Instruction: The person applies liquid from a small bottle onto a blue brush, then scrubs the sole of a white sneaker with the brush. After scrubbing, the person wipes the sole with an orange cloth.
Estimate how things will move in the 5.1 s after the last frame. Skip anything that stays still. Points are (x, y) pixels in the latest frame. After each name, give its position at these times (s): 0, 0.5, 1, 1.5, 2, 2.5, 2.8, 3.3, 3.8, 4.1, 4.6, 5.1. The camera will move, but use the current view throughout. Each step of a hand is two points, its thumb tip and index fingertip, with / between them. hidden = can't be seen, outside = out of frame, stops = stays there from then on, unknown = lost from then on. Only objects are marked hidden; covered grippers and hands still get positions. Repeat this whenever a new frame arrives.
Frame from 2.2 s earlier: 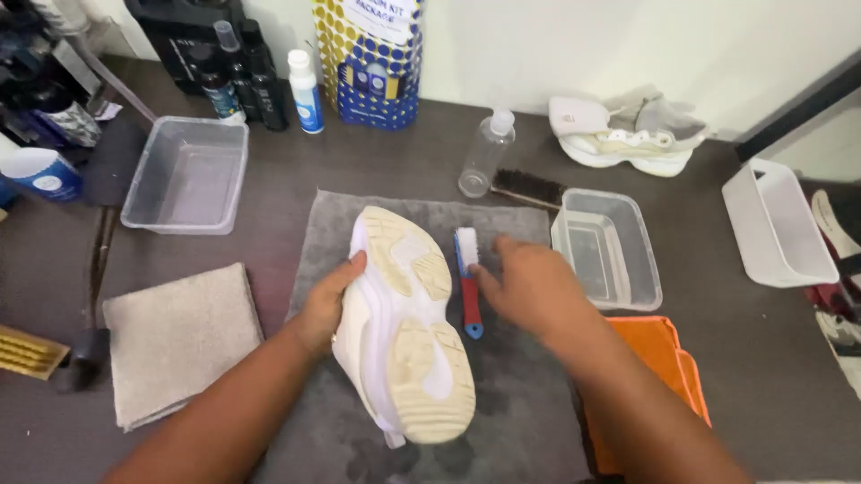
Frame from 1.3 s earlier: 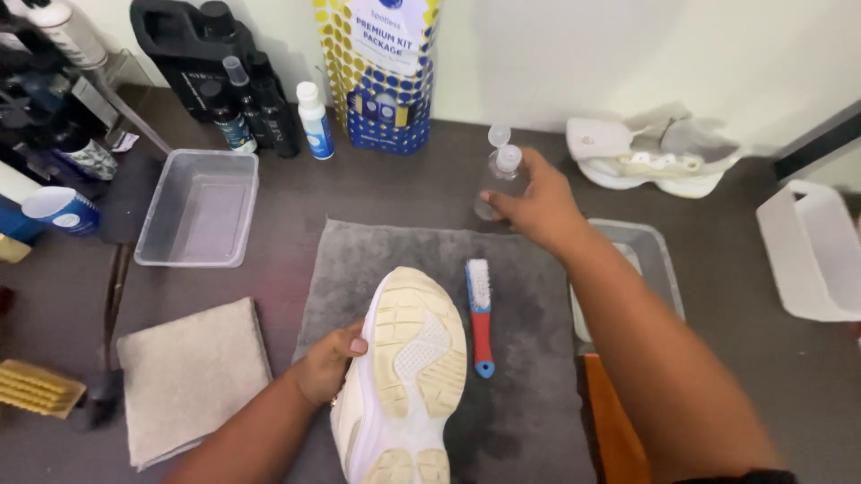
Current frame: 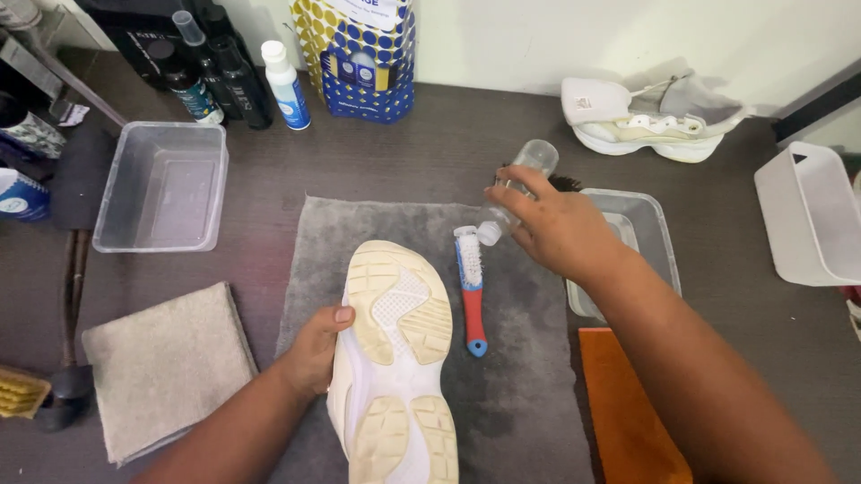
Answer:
small clear flip-cap bottle: (518, 186) (512, 182) (511, 182) (514, 177) (512, 175) (512, 175) (516, 170) (525, 167) (522, 169) (521, 176) (511, 187) (508, 185)
left hand: (358, 310)/(400, 309) (341, 299)/(414, 297) (343, 308)/(415, 303) (345, 302)/(412, 302) stops
right hand: (524, 227)/(495, 199) (522, 222)/(484, 201) (524, 222)/(483, 206) (531, 217)/(484, 202) (529, 212)/(480, 204) (530, 211)/(480, 204) (530, 207)/(481, 193) (538, 201)/(489, 180) (532, 205)/(486, 177) (507, 212)/(488, 176) (529, 219)/(479, 197) (506, 217)/(484, 177)

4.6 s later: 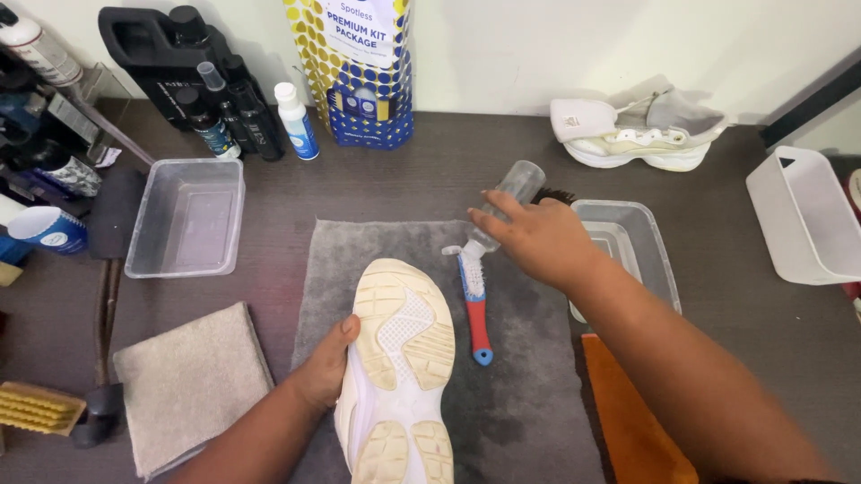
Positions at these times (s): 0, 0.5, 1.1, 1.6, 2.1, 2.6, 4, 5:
white sneaker with cream sole: (397, 394) (397, 395) (398, 396) (399, 393) (402, 393) (402, 392) (398, 389) (379, 370)
small clear flip-cap bottle: (506, 203) (502, 201) (483, 178) (486, 181) (483, 183) (483, 183) (490, 175) (490, 175)
blue brush with red handle: (476, 304) (476, 304) (476, 304) (476, 304) (476, 304) (476, 304) (622, 245) (622, 267)
left hand: (356, 320)/(414, 314) (356, 320)/(413, 317) (359, 320)/(414, 313) (357, 320)/(418, 309) (362, 318)/(414, 311) (364, 318)/(415, 313) (354, 317)/(405, 305) (333, 313)/(378, 302)
right hand: (526, 233)/(477, 213) (503, 231)/(480, 195) (474, 183)/(490, 157) (472, 200)/(509, 158) (480, 172)/(501, 85) (485, 165)/(498, 126) (628, 267)/(632, 249) (636, 283)/(628, 267)

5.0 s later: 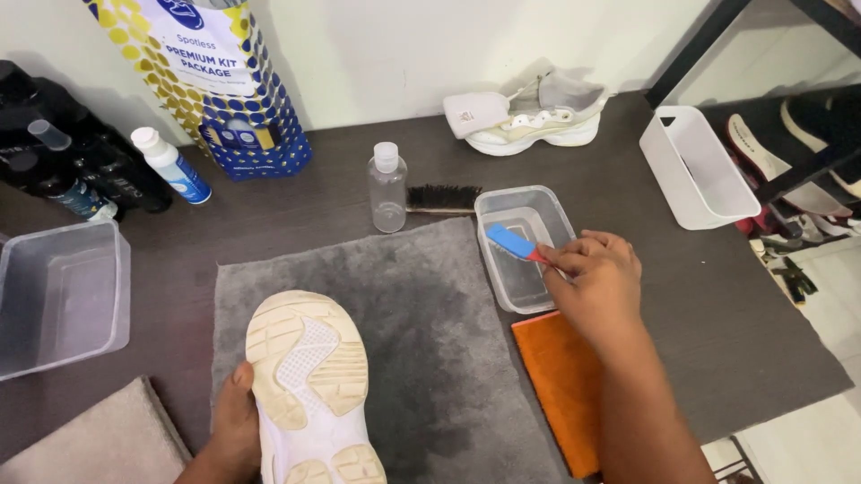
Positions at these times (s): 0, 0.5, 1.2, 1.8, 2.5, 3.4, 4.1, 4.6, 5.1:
blue brush with red handle: (535, 254) (533, 254) (533, 254) (548, 233) (574, 230) (572, 234) (563, 240) stops
right hand: (550, 267)/(540, 253) (547, 269)/(538, 256) (549, 270)/(537, 257) (575, 249)/(562, 235) (588, 249)/(588, 229) (581, 253)/(603, 205) (574, 252)/(569, 219) stops

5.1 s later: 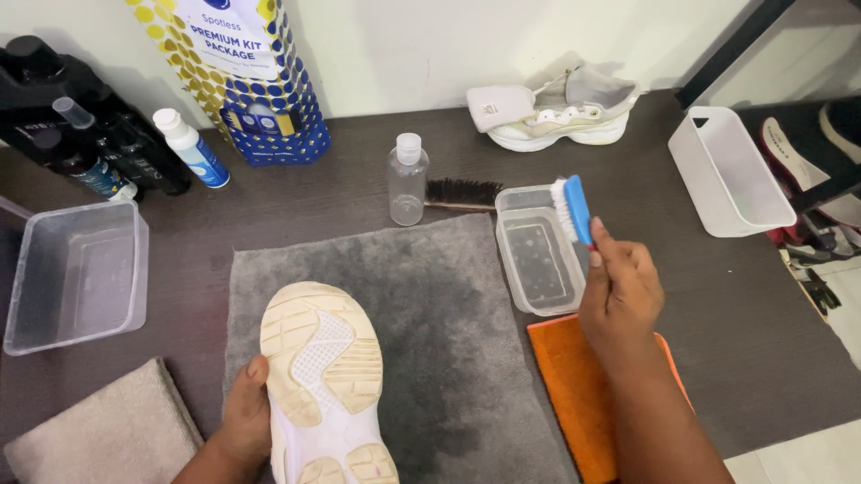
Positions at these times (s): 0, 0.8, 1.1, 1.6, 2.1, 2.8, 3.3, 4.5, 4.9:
white sneaker with cream sole: (326, 409) (328, 413) (327, 415) (329, 414) (326, 415) (328, 413) (326, 414) (379, 408) (365, 424)
blue brush with red handle: (589, 243) (593, 241) (594, 240) (610, 241) (587, 242) (588, 242) (592, 242) (531, 251) (420, 302)
left hand: (264, 361)/(317, 337) (264, 361)/(324, 337) (262, 361)/(327, 331) (267, 359)/(324, 336) (264, 361)/(327, 334) (268, 362)/(324, 340) (266, 361)/(319, 336) (332, 330)/(380, 322) (338, 327)/(376, 333)
right hand: (599, 254)/(596, 225) (602, 253)/(641, 210) (601, 252)/(653, 209) (618, 255)/(620, 225) (592, 257)/(599, 221) (591, 258)/(630, 210) (605, 256)/(601, 231) (550, 259)/(536, 233) (401, 278)/(415, 296)

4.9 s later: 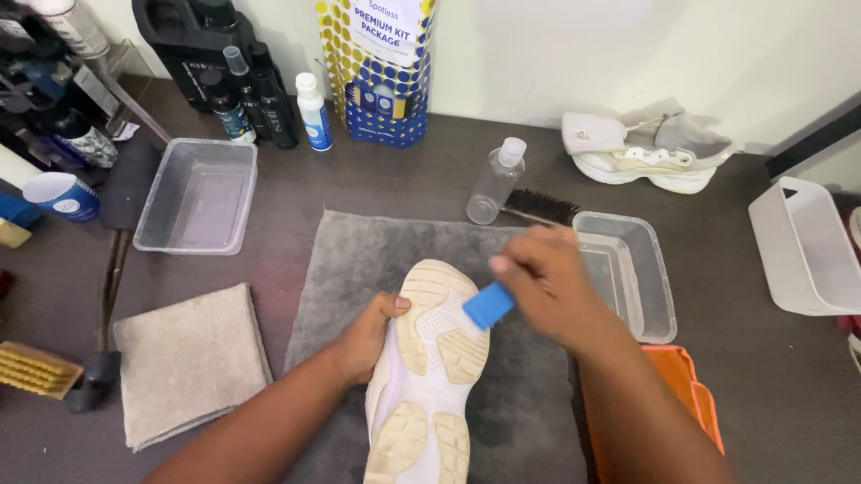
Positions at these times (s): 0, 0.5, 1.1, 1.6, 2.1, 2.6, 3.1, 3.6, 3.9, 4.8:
white sneaker with cream sole: (425, 387) (425, 402) (422, 404) (419, 407) (416, 404) (418, 402) (419, 400) (424, 394) (427, 395) (418, 385)
blue brush with red handle: (506, 289) (471, 307) (466, 309) (470, 287) (472, 328) (479, 302) (481, 296) (483, 327) (485, 312) (474, 298)
left hand: (421, 295)/(448, 311) (410, 323)/(448, 319) (408, 333)/(445, 308) (396, 332)/(438, 322) (396, 332)/(440, 311) (397, 331)/(438, 317) (393, 330)/(437, 319) (405, 367)/(452, 343) (413, 373)/(445, 348) (404, 357)/(437, 329)
right hand: (495, 263)/(501, 283) (442, 284)/(463, 290) (448, 288)/(458, 293) (466, 268)/(477, 272) (445, 297)/(464, 306) (463, 271)/(480, 278) (468, 270)/(479, 275) (456, 295)/(474, 301) (466, 279)/(484, 287) (450, 268)/(474, 277)

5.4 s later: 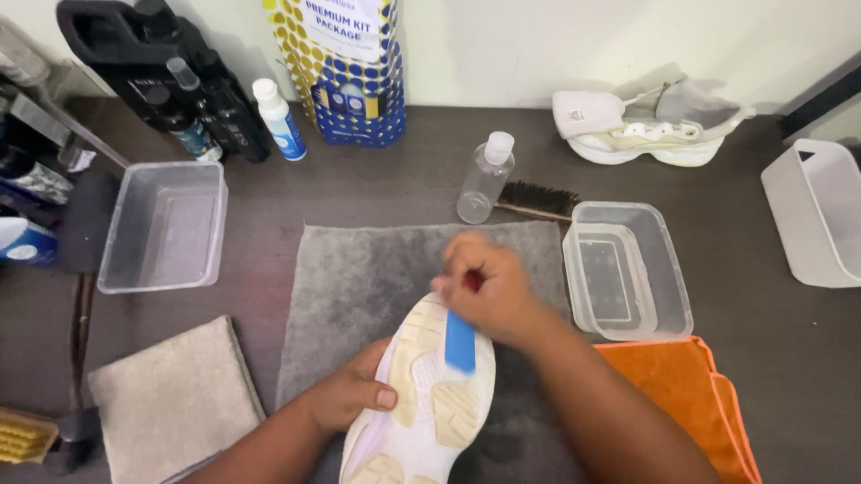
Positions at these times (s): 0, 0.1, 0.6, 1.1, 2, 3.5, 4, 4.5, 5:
white sneaker with cream sole: (417, 419) (416, 419) (420, 422) (420, 430) (425, 437) (425, 434) (417, 439) (423, 424) (423, 411)
blue brush with red handle: (464, 316) (471, 302) (457, 300) (459, 282) (454, 298) (450, 312) (437, 379) (455, 295) (464, 301)
left hand: (395, 400)/(439, 348) (395, 399)/(437, 347) (398, 407)/(445, 359) (403, 410)/(447, 362) (407, 443)/(452, 376) (409, 430)/(449, 365) (410, 431)/(445, 372) (405, 419)/(447, 358) (405, 398)/(437, 347)
right hand: (436, 282)/(463, 293) (447, 271)/(472, 282) (433, 268)/(457, 281) (441, 255)/(465, 267) (439, 262)/(462, 272) (429, 278)/(451, 289) (398, 334)/(447, 341) (446, 256)/(471, 268) (442, 271)/(468, 286)

